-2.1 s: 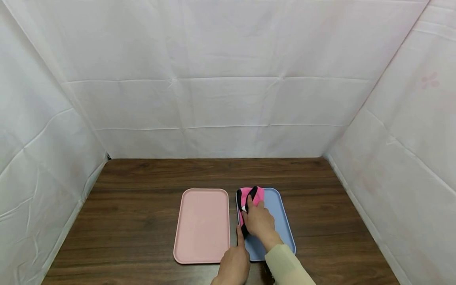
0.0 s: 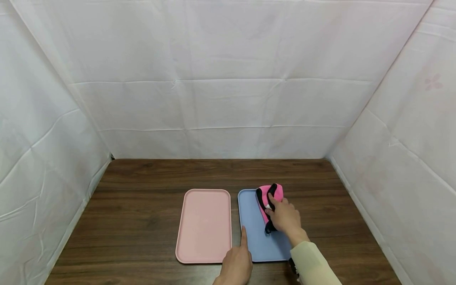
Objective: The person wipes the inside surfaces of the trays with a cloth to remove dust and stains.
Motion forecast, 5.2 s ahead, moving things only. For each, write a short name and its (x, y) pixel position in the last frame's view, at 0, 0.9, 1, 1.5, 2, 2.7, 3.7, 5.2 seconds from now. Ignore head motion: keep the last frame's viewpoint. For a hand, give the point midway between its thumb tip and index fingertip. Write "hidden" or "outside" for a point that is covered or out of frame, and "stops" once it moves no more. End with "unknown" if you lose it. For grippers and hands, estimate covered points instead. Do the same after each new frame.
pink cloth with black trim: (269, 203) (273, 210) (273, 211) (275, 219) (276, 225) (273, 228) (263, 229) (254, 228)
right hand: (268, 200) (271, 207) (271, 208) (273, 216) (273, 221) (270, 225) (260, 226) (251, 223)

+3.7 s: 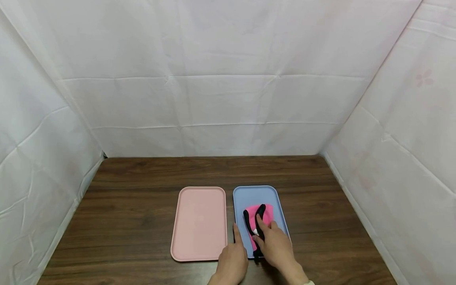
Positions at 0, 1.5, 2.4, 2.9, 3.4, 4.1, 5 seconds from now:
pink cloth with black trim: (259, 226) (249, 224) (248, 216) (247, 210) (246, 204) (247, 201) (253, 200)
right hand: (255, 223) (246, 220) (245, 211) (245, 205) (245, 200) (244, 196) (252, 197)

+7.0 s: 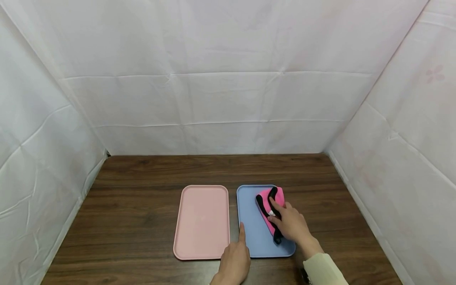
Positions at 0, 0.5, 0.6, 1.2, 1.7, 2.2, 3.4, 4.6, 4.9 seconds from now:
pink cloth with black trim: (271, 209) (273, 216) (273, 217) (273, 221) (270, 223) (263, 223) (253, 223) (253, 221) (251, 217)
right hand: (270, 205) (271, 212) (271, 213) (270, 217) (266, 218) (259, 219) (251, 220) (250, 217) (249, 213)

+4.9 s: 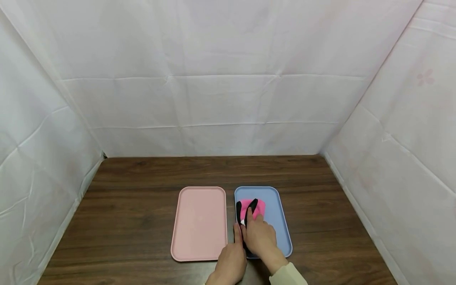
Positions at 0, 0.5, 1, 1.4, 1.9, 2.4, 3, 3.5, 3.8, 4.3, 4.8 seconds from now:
pink cloth with black trim: (249, 218) (248, 211) (247, 207) (246, 204) (247, 202) (247, 202) (253, 202) (275, 198) (290, 199) (297, 200) (295, 201)
right hand: (247, 214) (246, 208) (246, 203) (245, 199) (245, 198) (246, 201) (252, 201) (274, 196) (288, 197) (296, 199) (295, 201)

